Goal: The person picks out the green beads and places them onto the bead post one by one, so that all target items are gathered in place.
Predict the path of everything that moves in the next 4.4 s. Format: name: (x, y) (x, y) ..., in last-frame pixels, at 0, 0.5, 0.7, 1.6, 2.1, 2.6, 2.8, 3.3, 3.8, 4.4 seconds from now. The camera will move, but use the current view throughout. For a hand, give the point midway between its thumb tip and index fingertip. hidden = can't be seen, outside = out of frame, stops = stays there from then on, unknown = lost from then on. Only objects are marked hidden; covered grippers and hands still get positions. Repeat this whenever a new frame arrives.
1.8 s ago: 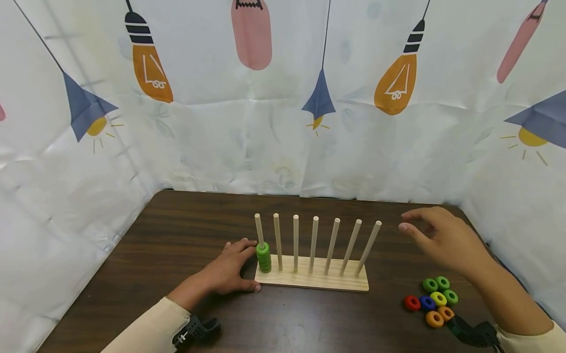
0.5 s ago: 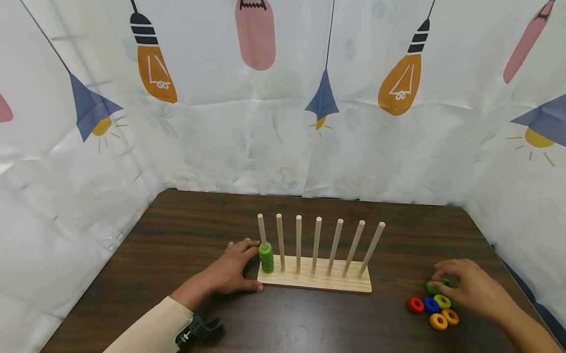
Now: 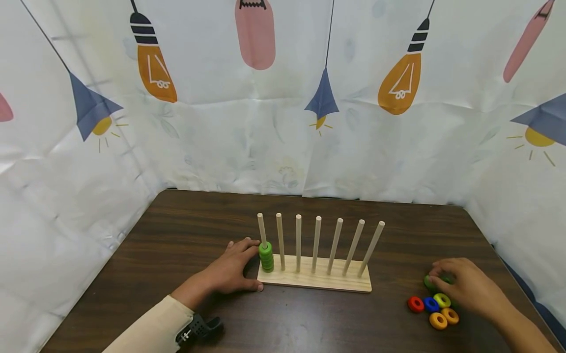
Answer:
green wooden bead: (430, 281) (428, 277) (426, 274) (414, 250) (411, 233) (403, 223) (401, 221) (392, 216) (388, 214) (378, 216)
right hand: (419, 285) (415, 283) (413, 281) (402, 257) (400, 239) (393, 228) (390, 226) (380, 220) (377, 219) (365, 219)

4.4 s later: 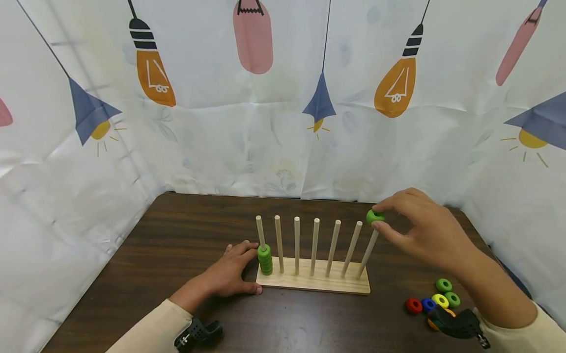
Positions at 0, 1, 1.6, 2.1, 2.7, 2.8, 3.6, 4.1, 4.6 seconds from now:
green wooden bead: (375, 217) (358, 218) (347, 218) (338, 217) (327, 217) (325, 217) (308, 215) (296, 214) (282, 213)
right hand: (362, 220) (345, 222) (334, 222) (326, 222) (314, 222) (312, 222) (293, 220) (281, 218) (268, 217)

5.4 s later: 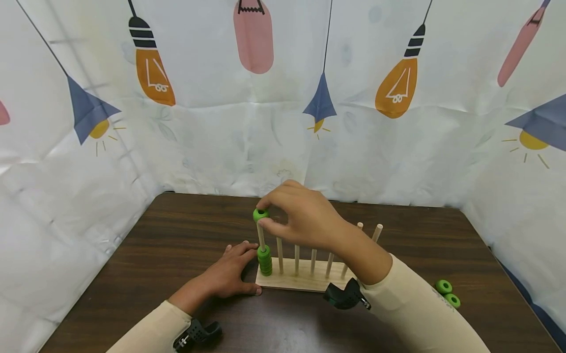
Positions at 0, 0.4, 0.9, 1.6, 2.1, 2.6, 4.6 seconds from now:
green wooden bead: (261, 215) (257, 215) (263, 246) stops
green wooden bead: (444, 287) (444, 287) (444, 287) (444, 287) (444, 287) (444, 287) (436, 275)
right hand: (245, 219) (241, 220) (270, 214) (349, 211) (386, 224) (407, 251) (425, 277)

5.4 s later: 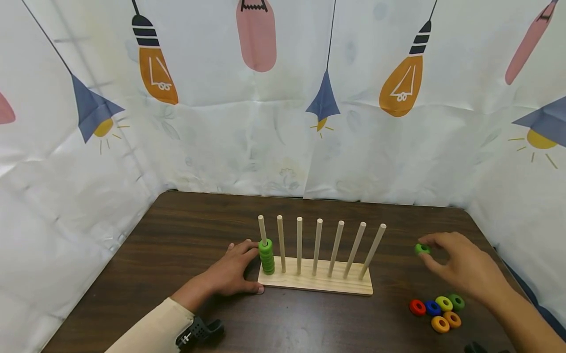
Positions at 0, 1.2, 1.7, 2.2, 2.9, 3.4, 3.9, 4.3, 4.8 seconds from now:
green wooden bead: (422, 250) (405, 225) (398, 221) (391, 220) (375, 221) (365, 219) (353, 220) (346, 219) (335, 219)
right hand: (408, 255) (392, 230) (385, 224) (374, 222) (362, 223) (351, 223) (340, 223) (333, 224) (321, 223)

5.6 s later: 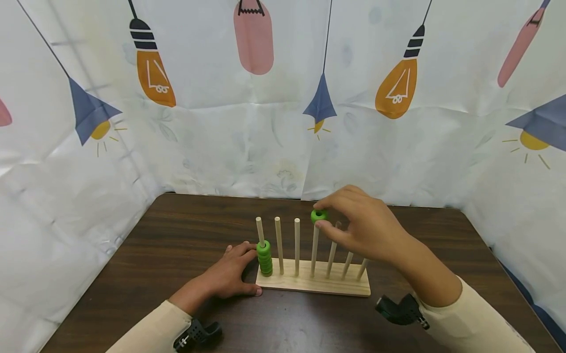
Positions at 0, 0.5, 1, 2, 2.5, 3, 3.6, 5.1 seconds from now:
green wooden bead: (319, 217) (307, 215) (296, 215) (269, 213) (259, 215) (258, 222) (262, 241) (262, 241)
right hand: (304, 221) (290, 221) (280, 218) (252, 217) (242, 218) (241, 220) (281, 215) (426, 264)

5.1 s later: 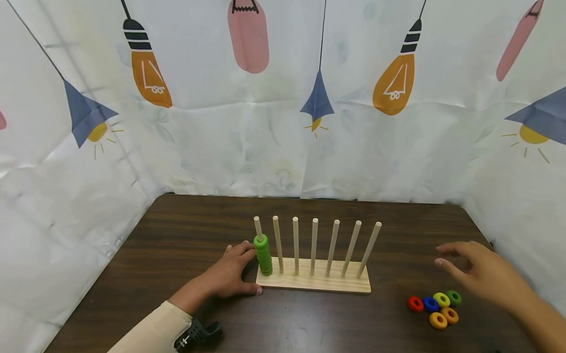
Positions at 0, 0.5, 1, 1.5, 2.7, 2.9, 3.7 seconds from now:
green wooden bead: (454, 297) (454, 297) (452, 300) (451, 291) (427, 234) (420, 232) (404, 223)
right hand: (425, 261) (436, 291) (443, 304) (440, 297) (415, 239) (407, 238) (388, 227)

